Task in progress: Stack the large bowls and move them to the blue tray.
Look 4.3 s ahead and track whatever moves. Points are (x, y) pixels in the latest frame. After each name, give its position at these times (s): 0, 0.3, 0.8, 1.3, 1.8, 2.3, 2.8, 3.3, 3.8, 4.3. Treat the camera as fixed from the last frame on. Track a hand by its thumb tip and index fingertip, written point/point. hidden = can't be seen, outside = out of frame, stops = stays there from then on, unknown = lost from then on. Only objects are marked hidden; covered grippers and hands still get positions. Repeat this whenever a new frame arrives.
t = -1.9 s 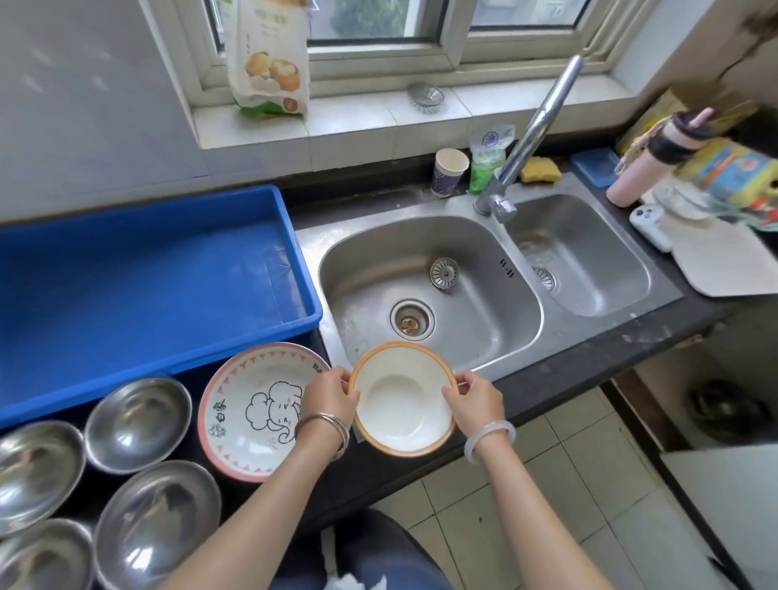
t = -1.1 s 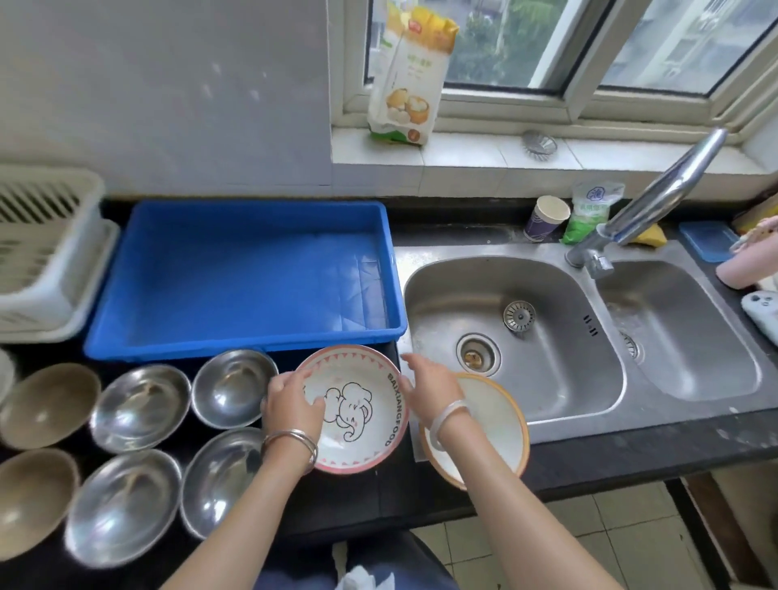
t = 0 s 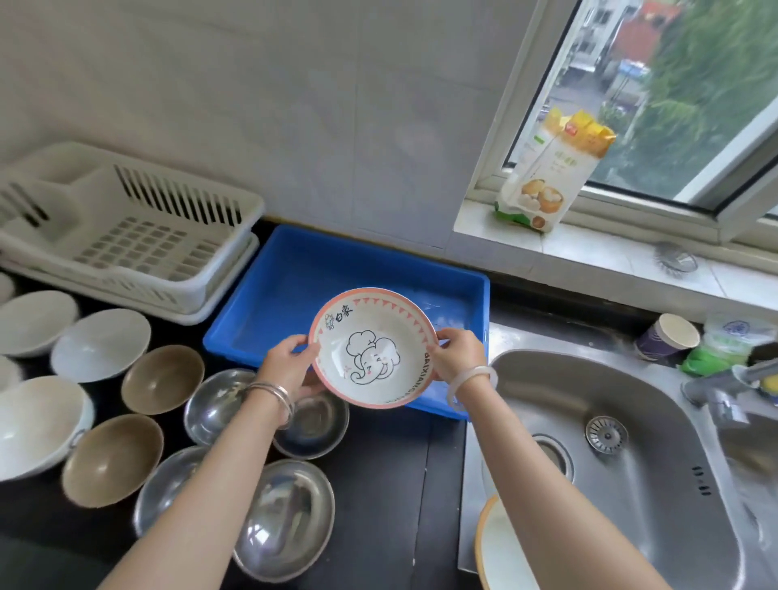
pink-rimmed elephant bowl: (372, 348) (338, 317) (313, 313) (312, 287) (313, 282) (301, 274) stops
orange-rimmed large bowl: (504, 553) (504, 553) (504, 553) (504, 553) (504, 553) (504, 553) (534, 565) (527, 535) (422, 365) (317, 263)
left hand: (318, 345)/(319, 339) (287, 320)/(293, 311) (265, 309)/(272, 298) (273, 301)/(277, 298) (281, 304)/(279, 294) (364, 362)/(366, 354) (495, 529)/(495, 502) (474, 490)/(482, 477) (374, 348)/(376, 347) (278, 266)/(281, 255)
right hand: (430, 345)/(422, 344) (386, 323)/(384, 318) (350, 322)/(350, 319) (337, 302)/(343, 301) (337, 294)/(339, 294) (399, 345)/(389, 345) (578, 532)/(572, 510) (574, 524)/(569, 515) (473, 367)/(468, 360) (361, 268)/(362, 266)

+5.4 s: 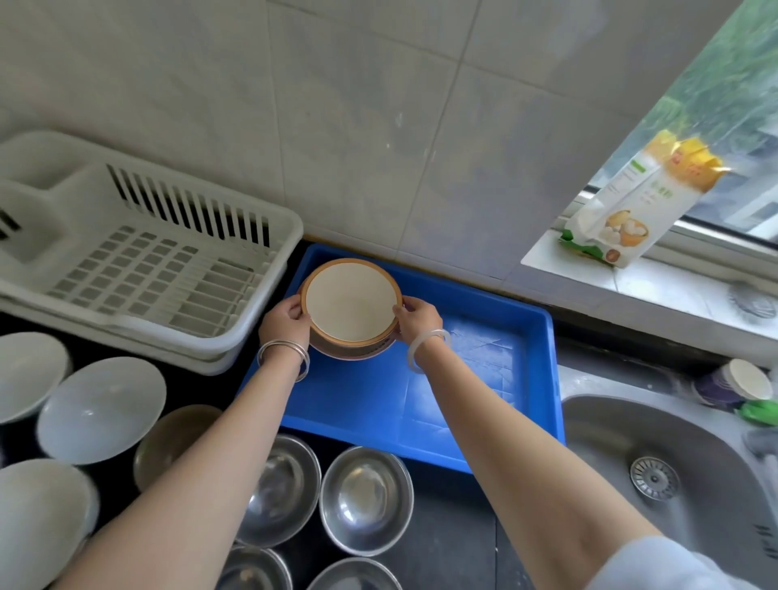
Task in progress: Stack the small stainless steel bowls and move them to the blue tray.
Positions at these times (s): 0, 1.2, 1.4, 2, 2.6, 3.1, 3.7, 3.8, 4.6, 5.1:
small stainless steel bowl: (366, 500) (379, 514) (399, 518) (424, 563) (405, 564) (421, 515) (456, 357) (453, 352) (447, 316) (457, 336)
small stainless steel bowl: (355, 575) outside outside (379, 577) outside (413, 562) (447, 391) (442, 388) (437, 351) (445, 351)
left hand: (308, 311)/(303, 295) (321, 573)/(339, 565) (322, 575)/(340, 568) (354, 527)/(359, 515) (358, 544)/(359, 520) (374, 487)/(377, 469) (422, 368)/(417, 355) (419, 364)/(414, 351) (418, 338)/(416, 332) (410, 386)/(404, 372)
right hand: (397, 307)/(398, 299) (419, 516)/(411, 517) (444, 531)/(432, 531) (464, 535)/(462, 539) (442, 549)/(453, 550) (458, 510)/(452, 510) (475, 372)/(476, 367) (471, 367)/(470, 360) (460, 337)/(463, 331) (472, 362)/(463, 356)

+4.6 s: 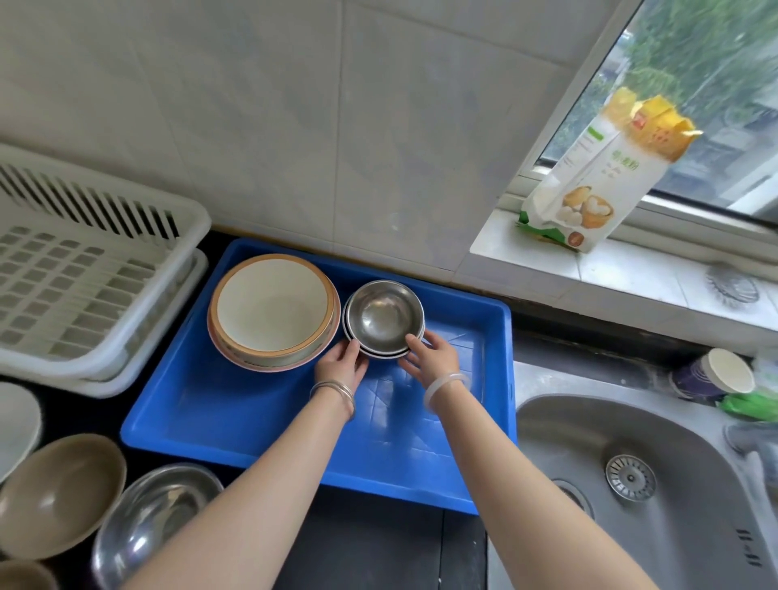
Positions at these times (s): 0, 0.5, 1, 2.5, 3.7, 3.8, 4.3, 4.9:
small stainless steel bowl: (385, 316) (384, 349) stops
small stainless steel bowl: (150, 519) (150, 519) (150, 519) (232, 574) (389, 315) stops
small stainless steel bowl: outside outside outside outside (389, 354) stops
left hand: (356, 341)/(358, 334) (336, 400)/(333, 382) outside/(121, 582) outside/(182, 563) (355, 324)/(356, 315) (355, 323)/(356, 317) (367, 329)/(344, 300) (296, 419)/(293, 393)
right hand: (405, 338)/(413, 330) (408, 370)/(400, 362) (242, 528)/(247, 508) (278, 560)/(282, 542) (429, 321)/(424, 314) (428, 321)/(420, 313) (419, 323)/(422, 308) (385, 384)/(373, 378)

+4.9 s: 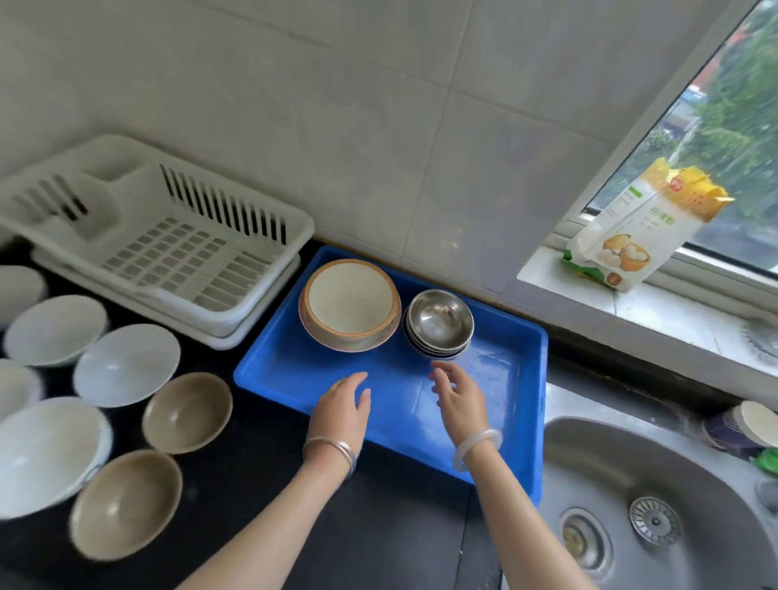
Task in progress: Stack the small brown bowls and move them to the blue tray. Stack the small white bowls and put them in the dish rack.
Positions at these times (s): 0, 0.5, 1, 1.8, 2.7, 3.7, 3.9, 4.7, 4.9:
small brown bowl: (187, 412) (187, 412) (181, 414) (214, 478) (494, 390) (506, 349) (507, 349) (498, 352) (498, 352)
small brown bowl: (126, 504) (126, 504) (158, 491) (235, 516) hidden hidden hidden hidden hidden
left hand: (364, 386)/(361, 368) (149, 542)/(132, 514) (122, 545)/(92, 509) (172, 506)/(174, 484) (460, 394)/(464, 384) (483, 362)/(495, 357) (482, 363)/(495, 361) (156, 453)/(146, 430) (46, 507)/(25, 480)
right hand: (436, 371)/(426, 366) (224, 431)/(235, 414) (231, 413)/(222, 407) (254, 465)/(253, 447) (496, 423)/(496, 407) (509, 373)/(512, 363) (514, 376)/(511, 369) (243, 398)/(235, 400) (164, 380)/(187, 365)

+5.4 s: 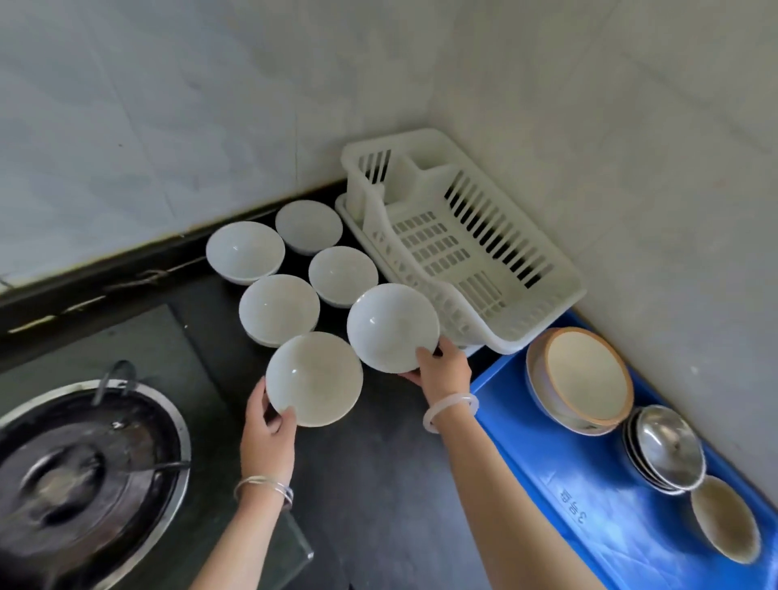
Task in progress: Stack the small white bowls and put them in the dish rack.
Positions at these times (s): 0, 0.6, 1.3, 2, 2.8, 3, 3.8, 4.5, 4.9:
small white bowl: (314, 378) (319, 422) (332, 411) (446, 243) (437, 243) (439, 241) stops
small white bowl: (393, 327) (315, 377) (329, 361) (454, 204) (444, 210) stops
small white bowl: (278, 310) (278, 310) (278, 310) (278, 310) (278, 310) (278, 310) (278, 310) (277, 315) (282, 340)
small white bowl: (343, 275) (343, 275) (343, 275) (343, 275) (343, 275) (343, 275) (343, 275) (312, 263) (277, 303)
left hand: (289, 409)/(271, 375) (269, 386)/(272, 373) (283, 369)/(284, 351) (422, 207)/(427, 201) (418, 216)/(422, 204) (424, 208)/(424, 205) (271, 311)/(261, 285) (250, 324)/(244, 310) (233, 300)/(242, 300)
right hand: (421, 352)/(420, 334) (358, 370)/(355, 379) (359, 367)/(361, 353) (473, 218)/(471, 222) (459, 223)/(458, 228) (472, 224)/(468, 226) (366, 290)/(380, 283) (349, 280)/(336, 273) (317, 298)/(315, 302)

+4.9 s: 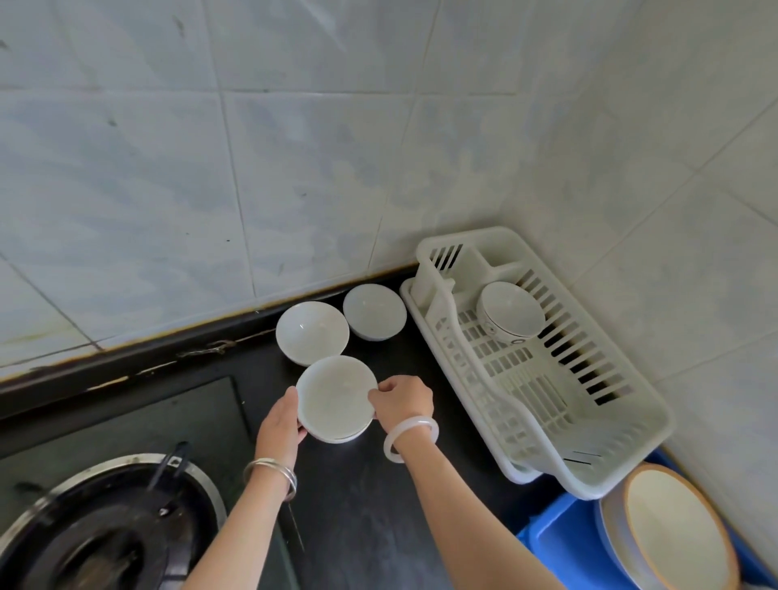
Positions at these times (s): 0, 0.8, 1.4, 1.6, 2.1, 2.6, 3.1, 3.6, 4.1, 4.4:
small white bowl: (336, 437) (376, 421) (564, 406) (562, 416) (559, 419) (568, 419) (557, 412) stops
small white bowl: (337, 395) (381, 377) (573, 371) (572, 383) (570, 387) (579, 387) (573, 384) stops
small white bowl: (312, 332) (312, 332) (312, 332) (312, 332) (312, 332) (312, 332) (312, 332) (313, 334) (307, 352) (315, 361)
small white bowl: (374, 311) (374, 311) (374, 311) (374, 311) (374, 311) (374, 311) (374, 311) (376, 312) (325, 315) (317, 327)
left hand: (296, 388)/(302, 386) (350, 386)/(348, 360) (543, 370)/(547, 356) (538, 385)/(537, 374) (543, 390)/(542, 378) (560, 380)/(553, 367) (355, 367)/(346, 345) (303, 356)/(280, 333) (279, 335)/(282, 331) (291, 338)/(286, 327)
right hand: (377, 395)/(374, 398) (411, 388)/(412, 367) (603, 360)/(601, 376) (602, 360)/(599, 380) (596, 370)/(592, 386) (608, 367)/(601, 372) (428, 337)/(417, 340) (392, 328)/(395, 329) (362, 319)/(359, 325) (351, 329)/(350, 331)

